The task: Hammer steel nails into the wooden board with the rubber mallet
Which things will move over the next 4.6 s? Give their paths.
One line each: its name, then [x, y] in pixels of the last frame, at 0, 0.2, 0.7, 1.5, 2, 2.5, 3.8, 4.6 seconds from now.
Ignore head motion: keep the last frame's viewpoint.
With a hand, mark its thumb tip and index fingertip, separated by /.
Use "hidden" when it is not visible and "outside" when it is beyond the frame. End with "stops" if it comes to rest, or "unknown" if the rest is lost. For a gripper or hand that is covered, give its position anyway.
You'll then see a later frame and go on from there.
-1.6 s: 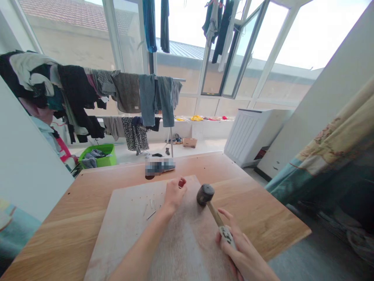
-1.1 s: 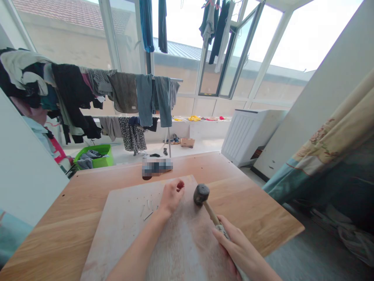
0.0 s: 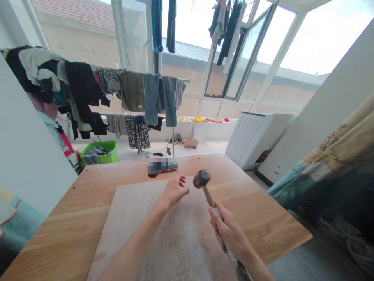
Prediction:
rubber mallet: [213, 208] [215, 216] [216, 215] [216, 215] [204, 206] [199, 208] [210, 225] [200, 213]
left hand: [186, 189]/[186, 182] [168, 201]/[170, 200] [161, 207]/[168, 208] [180, 189]/[183, 189] [181, 188]/[182, 185] [180, 188]/[182, 182] [172, 186]/[174, 186] [173, 189]/[174, 185]
right hand: [209, 208]/[205, 208] [211, 215]/[208, 214] [211, 215]/[207, 214] [210, 215]/[206, 216] [199, 206]/[196, 206] [194, 208]/[191, 202] [208, 231]/[204, 223] [196, 215]/[193, 208]

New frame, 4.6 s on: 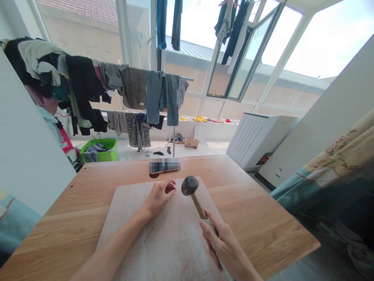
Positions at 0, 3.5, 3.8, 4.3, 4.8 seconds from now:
rubber mallet: [205, 218] [204, 230] [194, 220] [186, 214] [196, 229]
steel nail: [173, 189] [163, 191] [164, 190] [164, 190] [173, 191]
left hand: [175, 191]/[177, 187] [166, 192]/[166, 193] [165, 193]/[167, 193] [164, 193]/[168, 194] [159, 211]/[159, 213]
right hand: [200, 220]/[196, 212] [200, 234]/[197, 226] [189, 222]/[186, 219] [180, 214]/[178, 209] [194, 234]/[192, 224]

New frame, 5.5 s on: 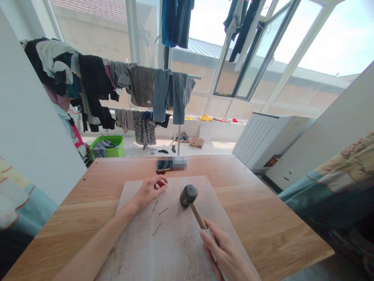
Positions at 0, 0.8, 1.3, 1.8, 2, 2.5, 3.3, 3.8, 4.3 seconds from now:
rubber mallet: [203, 226] [188, 209] [184, 211] [193, 223] [193, 223] [193, 224] [180, 210] [181, 213] [196, 225]
steel nail: [165, 186] [165, 186] [164, 187] hidden hidden hidden hidden hidden [173, 189]
steel nail: [155, 206] [155, 206] [155, 206] [157, 204] [158, 192] [158, 187] [158, 187] [162, 189] [165, 190]
left hand: [167, 186]/[166, 185] [165, 190]/[166, 186] [162, 191]/[167, 184] [152, 209]/[153, 209] [154, 198]/[157, 198] [158, 190]/[159, 188] [157, 191]/[161, 184] [158, 193]/[157, 187] [158, 213]/[161, 215]
right hand: [201, 229]/[199, 220] [182, 209]/[179, 206] [178, 212]/[176, 206] [190, 227]/[188, 218] [189, 228]/[187, 219] [189, 227]/[188, 221] [175, 212]/[171, 210] [178, 216]/[174, 211] [193, 230]/[190, 221]

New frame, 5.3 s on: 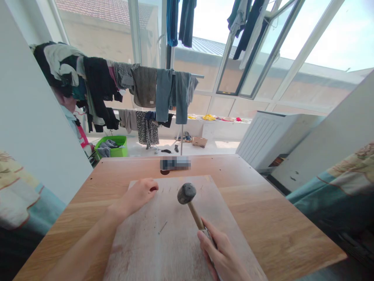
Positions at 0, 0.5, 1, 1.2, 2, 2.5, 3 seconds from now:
rubber mallet: [200, 225] [191, 217] [173, 210] [180, 214] [202, 228] [197, 226] [166, 212]
steel nail: [156, 188] [157, 187] [155, 188] [157, 189] [167, 190] stops
steel nail: [162, 227] [162, 227] [162, 227] [162, 227] [150, 192] [147, 189] [146, 190]
left hand: [154, 191]/[158, 195] [155, 191]/[158, 186] [154, 192]/[157, 189] [151, 191]/[156, 185] [150, 195]/[154, 194] [147, 193]/[149, 187] [145, 193]/[149, 185]
right hand: [199, 230]/[194, 221] [186, 220]/[182, 216] [166, 212]/[164, 209] [174, 218]/[171, 214] [202, 236]/[199, 226] [193, 231]/[191, 222] [159, 215]/[157, 214]

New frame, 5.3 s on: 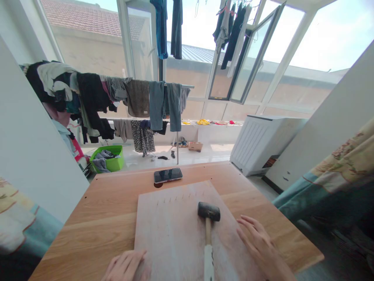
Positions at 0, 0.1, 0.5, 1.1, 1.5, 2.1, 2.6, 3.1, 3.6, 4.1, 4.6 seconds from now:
rubber mallet: [209, 238] [209, 238] [209, 238] [209, 238] [209, 238] [209, 238] [209, 238] [209, 238] [123, 259] [155, 252] [195, 246]
pale wooden board: [187, 233] [187, 233] [187, 233] [187, 233] [187, 233] [187, 233] [187, 233] [187, 233] [121, 248] [146, 247] [175, 247]
steel nail: [195, 194] [195, 194] [195, 194] [195, 194] [195, 194] [195, 194] [195, 194] [195, 194] [195, 194] [195, 194] [180, 215]
right hand: [240, 229]/[235, 222] [218, 204]/[215, 200] [200, 189]/[196, 188] [188, 193]/[187, 198] [178, 193]/[177, 199] [189, 198]/[187, 203] [199, 213]/[195, 214] unknown

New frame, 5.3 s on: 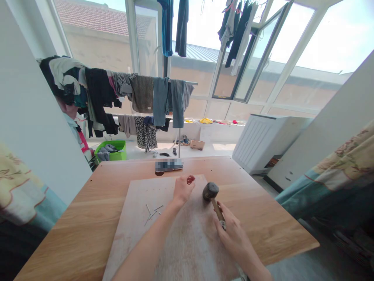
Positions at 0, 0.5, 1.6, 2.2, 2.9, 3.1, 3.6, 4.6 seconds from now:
rubber mallet: [221, 217] [222, 217] [218, 212] [219, 213] [214, 210] [208, 204] [209, 210] [211, 218]
left hand: [193, 183]/[196, 182] [193, 187]/[197, 184] [159, 207]/[166, 205] [188, 183]/[189, 183] [187, 185]/[189, 184] [187, 185]/[189, 182] [176, 197]/[179, 193] [180, 187]/[183, 185]
right hand: [217, 216]/[215, 202] [214, 216]/[215, 206] [212, 210]/[211, 201] [213, 209]/[211, 202] [209, 206]/[207, 197] [202, 200]/[200, 191] [204, 208]/[202, 199] [207, 216]/[206, 207]

